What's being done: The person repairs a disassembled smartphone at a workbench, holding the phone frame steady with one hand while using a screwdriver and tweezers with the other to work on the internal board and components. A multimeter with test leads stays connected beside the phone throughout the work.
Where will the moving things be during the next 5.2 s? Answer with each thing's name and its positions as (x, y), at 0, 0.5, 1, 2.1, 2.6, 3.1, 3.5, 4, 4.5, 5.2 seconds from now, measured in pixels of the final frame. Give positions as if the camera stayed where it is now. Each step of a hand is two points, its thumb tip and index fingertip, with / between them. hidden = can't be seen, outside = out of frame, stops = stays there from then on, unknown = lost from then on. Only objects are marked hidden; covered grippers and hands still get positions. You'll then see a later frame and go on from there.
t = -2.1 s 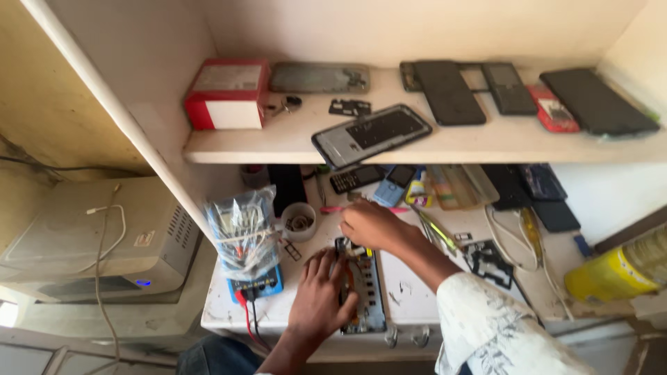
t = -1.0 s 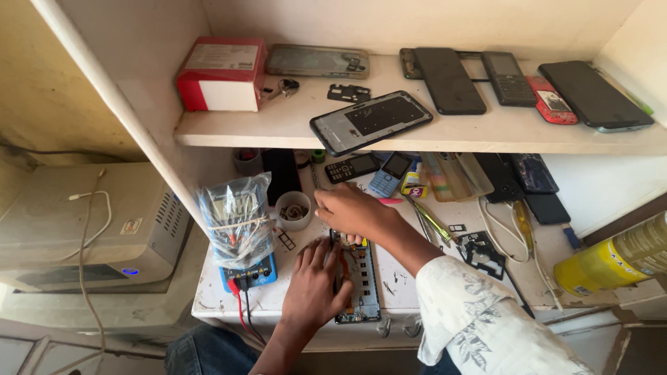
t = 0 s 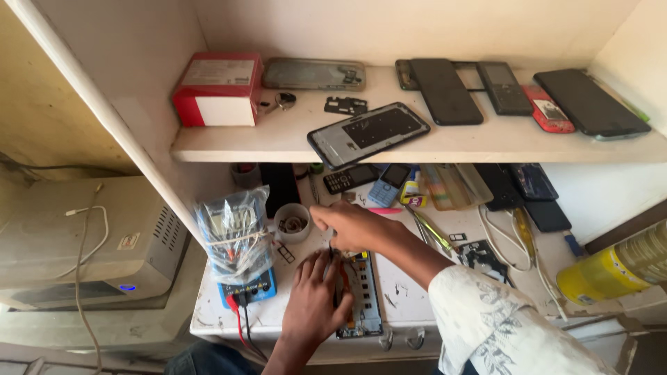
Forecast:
small silver precision screwdriver: (327, 233) hidden hidden (318, 228) (317, 228) hidden hidden hidden hidden (315, 222)
left hand: (349, 292)/(334, 254) (345, 289)/(330, 252) (343, 290)/(329, 253) (339, 288)/(328, 256) (340, 287)/(328, 256) (336, 286)/(325, 255) stops
right hand: (333, 237)/(327, 224) (329, 223)/(330, 221) (318, 224)/(318, 210) (328, 232)/(320, 221) (329, 228)/(321, 221) (321, 223)/(319, 218) (325, 221)/(329, 217) (327, 228)/(323, 218) (320, 226)/(327, 219) (316, 224)/(321, 216)

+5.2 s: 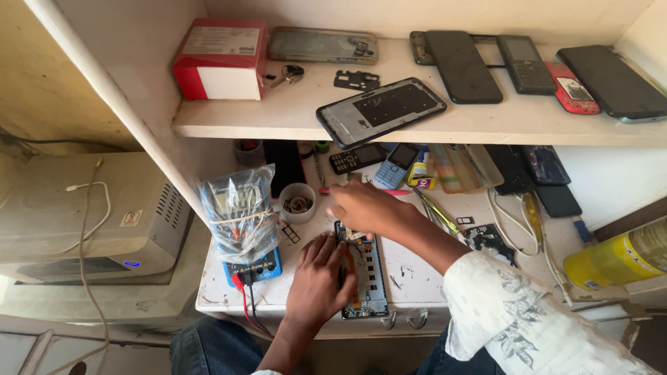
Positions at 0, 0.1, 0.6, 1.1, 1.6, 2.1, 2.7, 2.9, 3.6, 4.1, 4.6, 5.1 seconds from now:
right hand: (335, 211)/(339, 204) (331, 206)/(343, 206) (315, 199)/(328, 203) (335, 212)/(334, 201) (335, 210)/(335, 202) (332, 206)/(333, 202) (326, 204)/(329, 202) (333, 215)/(332, 203) (332, 203)/(332, 197) (338, 214)/(336, 202) stops

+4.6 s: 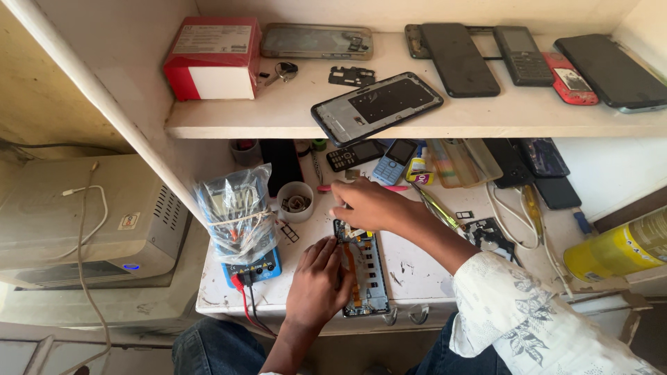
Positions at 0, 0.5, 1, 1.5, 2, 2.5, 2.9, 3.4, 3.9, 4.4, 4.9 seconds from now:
small silver precision screwdriver: (343, 207) (343, 210) (337, 214) (339, 211) (342, 209) (341, 208) (340, 208) (332, 211) stops
right hand: (338, 212)/(344, 202) (338, 213)/(332, 197) (333, 213)/(329, 193) (333, 211)/(333, 201) (334, 216)/(339, 202) (335, 214)/(332, 202) (337, 220)/(334, 196) (333, 218)/(329, 202) (338, 214)/(341, 212) (333, 215)/(329, 187) (335, 209)/(326, 187)

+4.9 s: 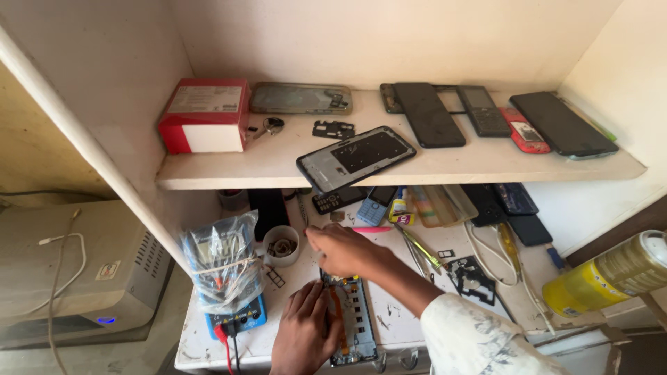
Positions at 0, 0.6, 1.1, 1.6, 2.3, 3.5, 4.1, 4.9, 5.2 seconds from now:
right hand: (324, 254)/(314, 232) (324, 262)/(311, 242) (322, 259)/(318, 246) (320, 265)/(314, 246) (317, 254)/(317, 244) (319, 257)/(320, 250) (326, 263)/(321, 240) (325, 265)/(326, 247) (325, 266)/(323, 249)

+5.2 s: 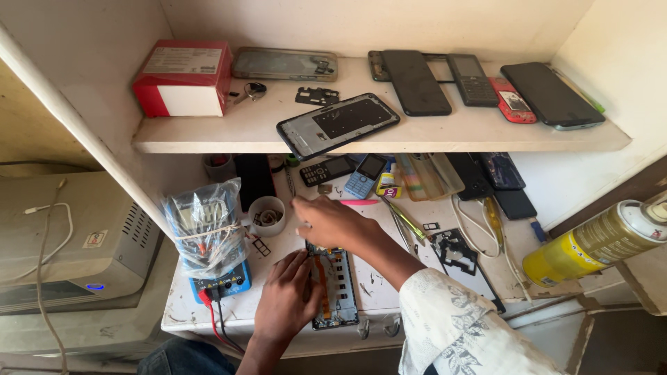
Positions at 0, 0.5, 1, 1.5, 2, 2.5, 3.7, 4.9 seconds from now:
left hand: (314, 283)/(308, 259) (312, 282)/(307, 257) (317, 287)/(309, 261) (317, 289)/(308, 259) (249, 288)/(247, 276) (128, 314)/(115, 302) (289, 314)/(287, 298) (321, 276)/(314, 245)
right hand: (304, 230)/(303, 214) (309, 225)/(303, 209) (304, 222)/(303, 199) (308, 229)/(309, 213) (308, 231)/(316, 222) (293, 233)/(298, 224) (306, 222)/(315, 216) (316, 214)/(322, 205)

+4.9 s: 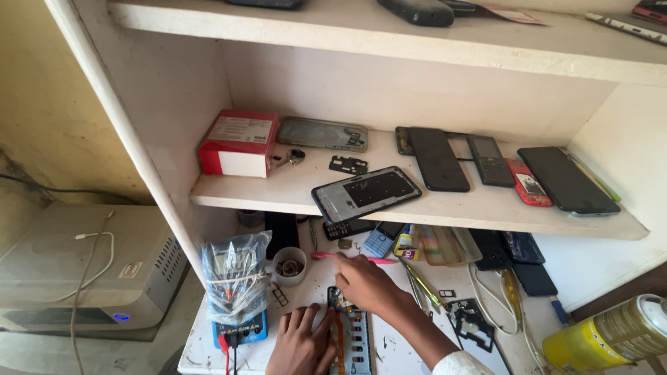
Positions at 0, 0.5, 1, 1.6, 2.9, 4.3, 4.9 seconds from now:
small silver precision screwdriver: hidden (334, 276) (345, 275) (377, 300) (386, 300) (381, 295) hidden
left hand: (334, 343)/(330, 310) (333, 345)/(332, 310) (330, 343)/(331, 308) (328, 341)/(326, 310) (331, 335)/(331, 299) (329, 332)/(328, 298) (327, 330)/(327, 297)
right hand: (335, 280)/(342, 271) (333, 283)/(339, 270) (348, 271)/(355, 275) (377, 302)/(384, 297) (383, 301)/(386, 295) (371, 290)/(372, 283) (357, 292)/(359, 283)

